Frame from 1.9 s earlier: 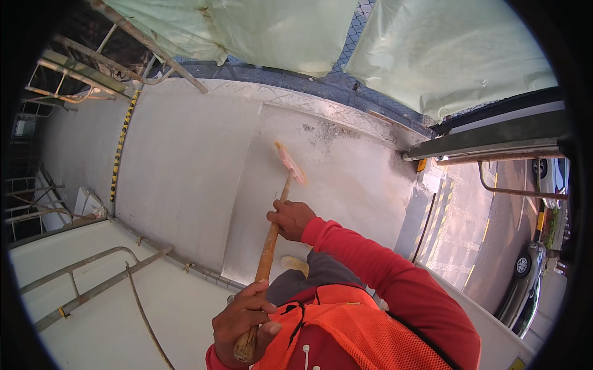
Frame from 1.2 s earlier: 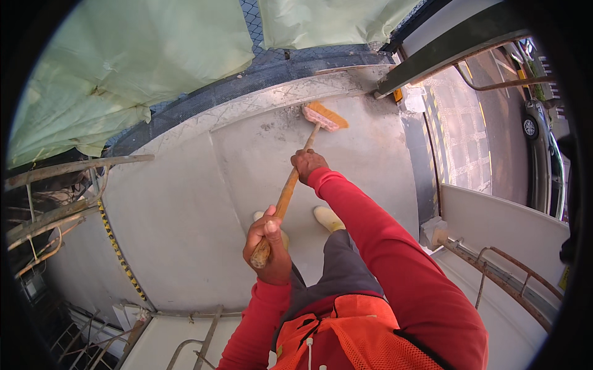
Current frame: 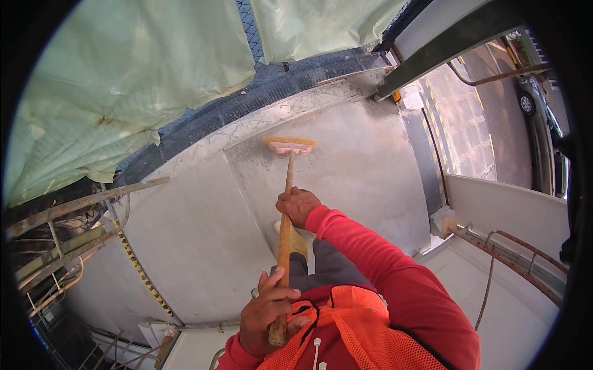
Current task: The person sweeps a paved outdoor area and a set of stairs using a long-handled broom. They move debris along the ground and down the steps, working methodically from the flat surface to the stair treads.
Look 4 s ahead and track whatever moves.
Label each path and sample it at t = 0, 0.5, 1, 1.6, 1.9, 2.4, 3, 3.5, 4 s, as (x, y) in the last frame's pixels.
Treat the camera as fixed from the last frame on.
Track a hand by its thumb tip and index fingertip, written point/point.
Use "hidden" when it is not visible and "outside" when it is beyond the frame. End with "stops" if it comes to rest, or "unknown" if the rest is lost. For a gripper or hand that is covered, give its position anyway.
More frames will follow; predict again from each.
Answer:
wooden-handled broom with pink head and yellow bristles: (289, 183) (307, 156) (347, 186) (254, 207) (291, 210) (217, 219) (285, 239) (256, 229) (226, 223)
left hand: (308, 316)/(289, 310) (319, 247)/(312, 249) (322, 317)/(308, 312) (237, 312)/(227, 311) (256, 308)/(248, 306) (196, 320)/(190, 317) (250, 301)/(243, 300) (203, 316)/(197, 314) outside/(231, 361)
right hand: (289, 213)/(286, 210) (303, 185)/(301, 182) (329, 216)/(328, 210) (251, 225)/(248, 217) (291, 226)/(292, 217) (228, 233)/(225, 227) (281, 247)/(283, 244) (252, 238)/(256, 235) (252, 249)/(254, 241)

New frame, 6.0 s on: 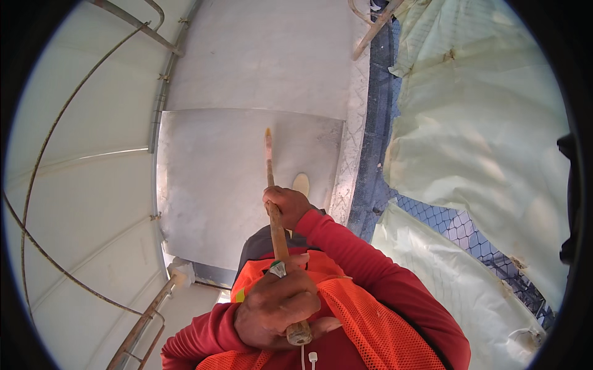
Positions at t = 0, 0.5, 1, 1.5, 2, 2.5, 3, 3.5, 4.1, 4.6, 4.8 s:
wooden-handled broom with pink head and yellow bristles: (271, 182) (314, 192) (339, 176) (315, 178) (354, 167) (355, 163) (342, 110) (344, 157) (318, 150) (214, 75) (180, 124)
left hand: (340, 315)/(311, 306) (340, 301)/(321, 298) (378, 263)/(361, 267) (382, 266)/(382, 261) (390, 307)/(415, 296) (325, 252)/(345, 236) (231, 188)/(224, 176) (211, 261)/(202, 257) (203, 201)/(199, 188) (192, 162)/(192, 156) (166, 216)/(164, 225)
right hand: (273, 206)/(274, 202) (319, 202)/(318, 197) (330, 186)/(327, 182) (304, 189)/(305, 187) (341, 177)/(341, 165) (352, 214)/(362, 200) (348, 141)/(351, 129) (370, 223)/(373, 205) (337, 209)/(342, 193) (207, 123)/(223, 112) (173, 182)/(183, 169)

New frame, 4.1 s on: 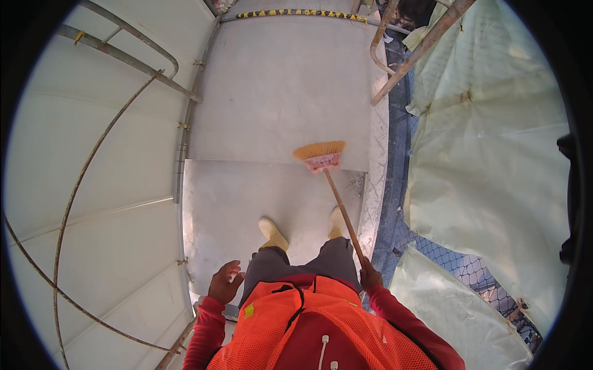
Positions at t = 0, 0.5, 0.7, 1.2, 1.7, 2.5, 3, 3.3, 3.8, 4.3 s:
wooden-handled broom with pink head and yellow bristles: (344, 213) (241, 147) (209, 191) (185, 185) (180, 187) (182, 208) (247, 126) (299, 149) (285, 111) (257, 125)
left hand: (243, 277)/(237, 264) (229, 242)/(227, 230) (204, 280)/(201, 286) (176, 241)/(174, 250) (160, 258)/(159, 268) (148, 274)/(144, 278) (229, 186)/(221, 179) (208, 212)/(210, 201) (169, 192)/(170, 191) (147, 117)/(143, 112)
right hand: (361, 268)/(366, 253) (237, 193)/(252, 181) (209, 251)/(216, 236) (255, 190)/(262, 182) (315, 205)/(324, 200) (273, 231)/(284, 226) (228, 161)/(249, 156) (297, 236)/(311, 217) (288, 151)/(298, 140) (266, 190)/(275, 173)

